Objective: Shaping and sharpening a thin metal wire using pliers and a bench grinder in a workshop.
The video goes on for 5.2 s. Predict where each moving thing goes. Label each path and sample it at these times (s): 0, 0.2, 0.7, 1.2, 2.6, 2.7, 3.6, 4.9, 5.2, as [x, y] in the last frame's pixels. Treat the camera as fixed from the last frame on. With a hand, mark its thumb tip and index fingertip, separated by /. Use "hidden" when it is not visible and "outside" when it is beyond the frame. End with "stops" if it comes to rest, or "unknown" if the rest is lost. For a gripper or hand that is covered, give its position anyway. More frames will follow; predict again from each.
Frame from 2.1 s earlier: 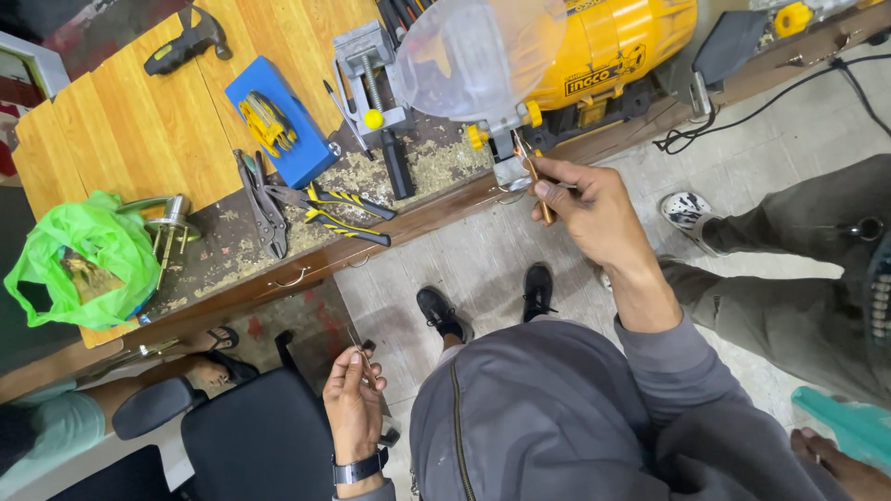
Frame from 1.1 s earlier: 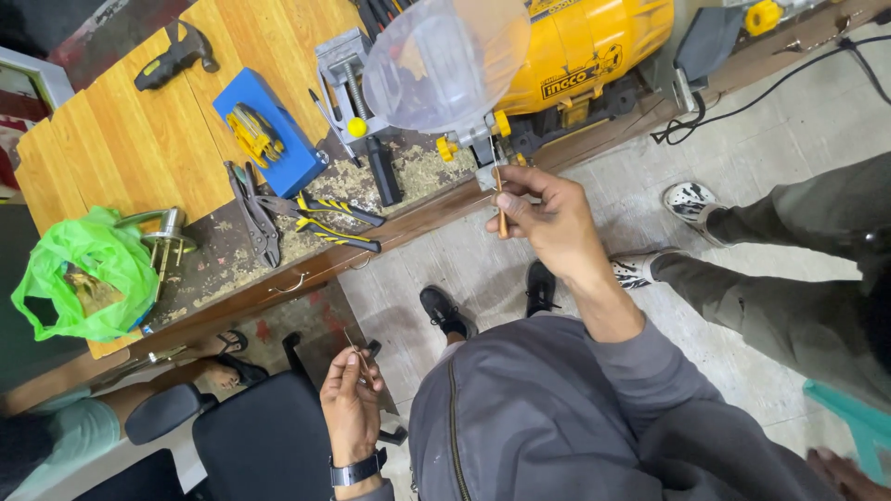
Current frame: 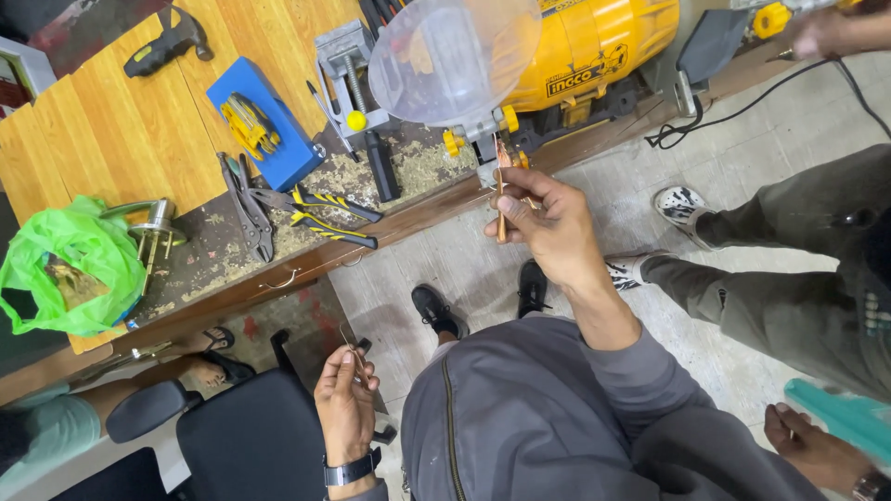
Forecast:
wire pick with orange-brown wooden handle: [501, 206] [502, 204] [502, 203] [520, 217] [507, 197] [506, 195] [512, 201] [550, 184] [534, 156]
wire pick with pale pinkish wooden handle: [358, 365] [358, 365] [361, 365] [362, 365] [364, 370] [365, 367] [364, 364] [383, 321] [385, 331]
left hand: [350, 355]/[352, 349] [350, 356]/[352, 349] [350, 355]/[354, 349] [355, 352]/[356, 347] [356, 358]/[358, 352] [357, 357]/[358, 351] [358, 353]/[358, 347] [373, 322]/[382, 309] [379, 330]/[385, 319]
right hand: [499, 200]/[498, 175] [501, 199]/[497, 176] [500, 197]/[495, 173] [525, 224]/[515, 192] [505, 196]/[504, 169] [506, 195]/[502, 170] [511, 200]/[509, 175] [559, 189]/[549, 173] [541, 155]/[533, 140]

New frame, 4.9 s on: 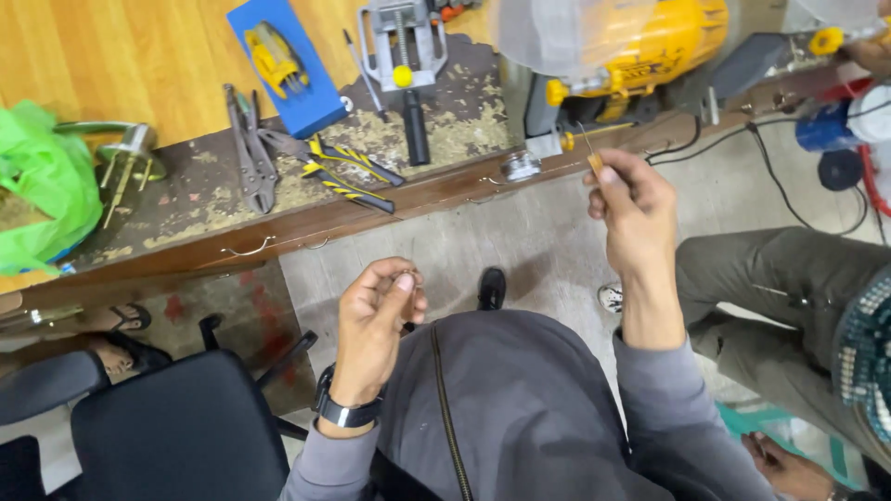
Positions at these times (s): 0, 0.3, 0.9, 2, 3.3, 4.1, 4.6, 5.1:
wire pick with orange-brown wooden handle: [596, 166] [583, 139] [580, 131] [638, 287] [575, 158] [578, 157] [580, 143] [562, 144]
wire pick with pale pinkish wooden handle: [415, 280] [407, 294] [418, 310] [543, 299] [412, 304] hidden hidden [413, 244]
left hand: [406, 279]/[413, 269] [402, 291]/[407, 282] [414, 306]/[416, 299] [552, 311]/[565, 298] [424, 310]/[430, 296] unknown
right hand: [604, 171]/[595, 156] [590, 139]/[583, 123] [586, 135]/[576, 123] [627, 284]/[627, 269] [570, 163]/[577, 141] [570, 169]/[573, 147] [573, 154]/[577, 130] [566, 155]/[567, 133]

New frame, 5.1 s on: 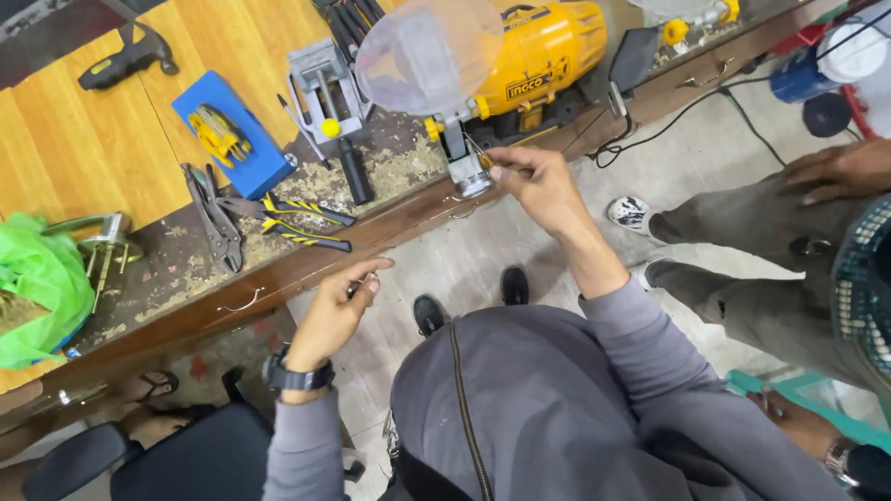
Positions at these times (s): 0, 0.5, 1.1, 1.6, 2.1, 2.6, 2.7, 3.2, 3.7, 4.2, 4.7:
wire pick with orange-brown wooden handle: [487, 163] [489, 164] [489, 165] [490, 181] [481, 187] [480, 188] [480, 188] [480, 188] [498, 206] [451, 251] [456, 261]
wire pick with pale pinkish wooden handle: [362, 283] hidden hidden [296, 232] [299, 232] [298, 232] [299, 230] [300, 230] [304, 248] [416, 275] [426, 281]
left hand: [372, 286]/[388, 264] [359, 350]/[451, 288] [308, 190]/[328, 167] [301, 237]/[301, 219] [302, 236]/[304, 221] [303, 237]/[304, 222] [303, 237]/[303, 221] [304, 237]/[304, 221] [317, 246]/[319, 235] [415, 261]/[418, 241] [434, 266]/[433, 246]
right hand: [492, 172]/[490, 151] [490, 180]/[488, 158] [492, 176]/[491, 155] [488, 179]/[485, 158] [479, 182]/[476, 163] [476, 182]/[472, 165] [477, 183]/[473, 166] [477, 184]/[473, 167] [497, 204]/[494, 184] [445, 261]/[450, 228] [447, 272]/[453, 240]

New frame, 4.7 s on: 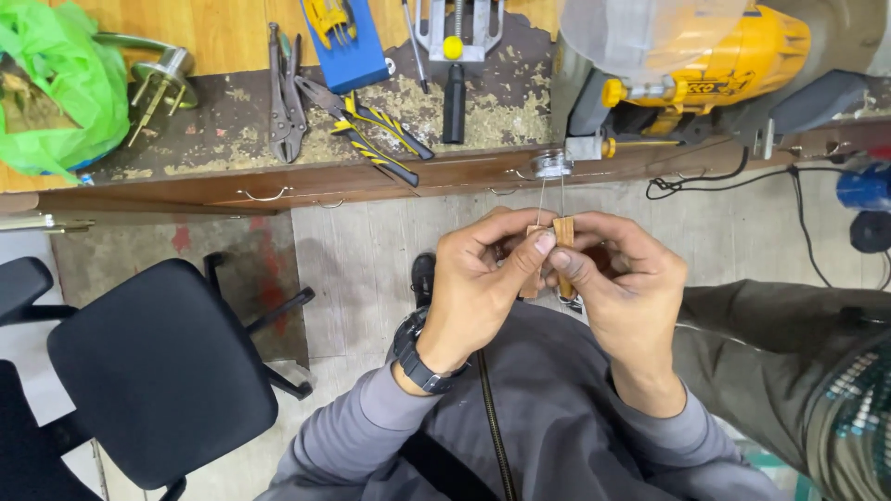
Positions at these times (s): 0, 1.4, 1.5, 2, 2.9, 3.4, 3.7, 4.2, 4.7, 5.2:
wire pick with orange-brown wooden handle: [564, 242] [575, 184] [575, 177] [581, 170] [582, 167] [586, 154] [587, 152] [586, 161] [607, 187] [602, 157]
wire pick with pale pinkish wooden handle: [533, 252] [514, 249] [515, 254] [507, 251] [504, 253] [503, 250] [502, 249] [503, 253] [508, 263] [506, 266]
left hand: [552, 241]/[554, 218] [521, 233]/[524, 218] [521, 236]/[524, 220] [515, 230]/[519, 216] [515, 234]/[518, 221] [513, 232]/[517, 218] [511, 230]/[514, 217] [512, 234]/[515, 221] [515, 245]/[518, 232] [515, 249]/[517, 235]
right hand: [549, 250]/[568, 220] [577, 180]/[578, 172] [576, 172]/[577, 167] [583, 163]/[583, 160] [586, 160]/[584, 158] [589, 145]/[587, 143] [591, 143]/[588, 140] [589, 156]/[588, 153] [610, 183]/[607, 175] [607, 146]/[605, 141]

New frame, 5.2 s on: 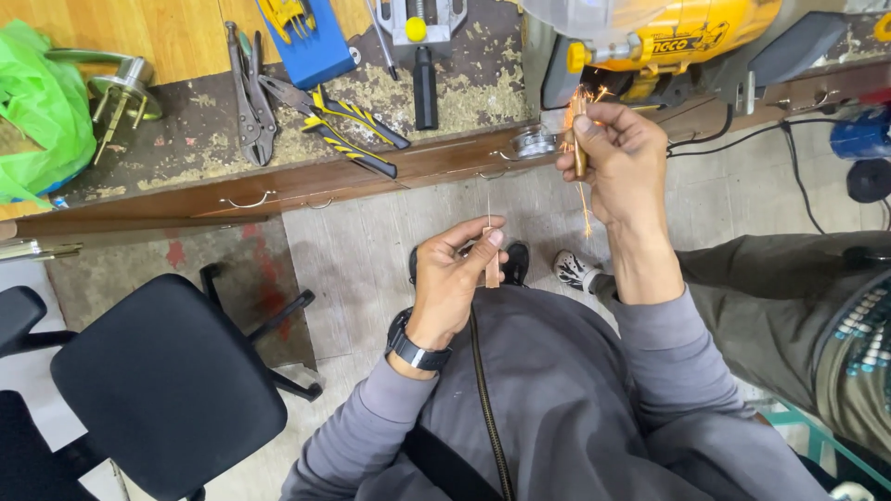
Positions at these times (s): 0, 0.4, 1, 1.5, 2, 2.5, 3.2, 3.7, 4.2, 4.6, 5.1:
wire pick with orange-brown wooden handle: [579, 131] [581, 153] [569, 229] [522, 225] [489, 157] [485, 148] [483, 145] [484, 146] [487, 147] [497, 204] [503, 225]
wire pick with pale pinkish wooden handle: [491, 252] [496, 254] [508, 253] [492, 255] [456, 187] [463, 163] [480, 159] [475, 155] [474, 157] [465, 197] [485, 223]
left hand: [499, 234]/[500, 219] [501, 236]/[502, 222] [524, 237]/[525, 212] [506, 239]/[501, 210] [460, 181]/[465, 172] [476, 151]/[475, 143] [480, 148]/[482, 145] [476, 143]/[479, 143] [474, 148]/[479, 144] [467, 187]/[476, 171] [491, 213]/[487, 193]
right hand: [583, 119]/[581, 114] [585, 147]/[582, 142] [577, 237]/[550, 221] [529, 233]/[521, 222] [491, 158]/[481, 162] [489, 147]/[474, 158] [487, 146]/[471, 159] [487, 136]/[476, 164] [486, 139]/[480, 169] [492, 196]/[478, 191] [494, 215]/[488, 207]

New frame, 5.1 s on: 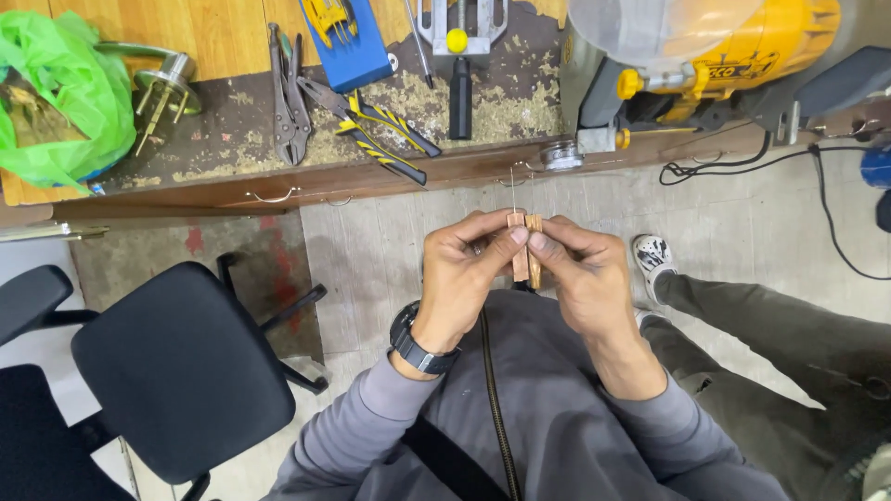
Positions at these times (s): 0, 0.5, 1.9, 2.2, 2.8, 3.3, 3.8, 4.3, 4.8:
wire pick with orange-brown wooden handle: [535, 242] [536, 225] [589, 226] [613, 187] [619, 164] [611, 150] [603, 152] [605, 168] [585, 201]
wire pick with pale pinkish wooden handle: [518, 239] [492, 180] [512, 224] [544, 209] [517, 123] [519, 119] [519, 123] stops
left hand: [525, 230]/[522, 209] [490, 173]/[499, 170] [513, 213]/[520, 204] [545, 196]/[550, 183] [514, 136]/[513, 126] stops
right hand: [527, 232]/[521, 223] [535, 220]/[529, 213] [590, 217]/[588, 204] [619, 178]/[615, 166] [619, 156]/[622, 147] [610, 141]/[614, 132] [605, 140]/[609, 132] [605, 156]/[612, 147] [589, 186]/[593, 177]

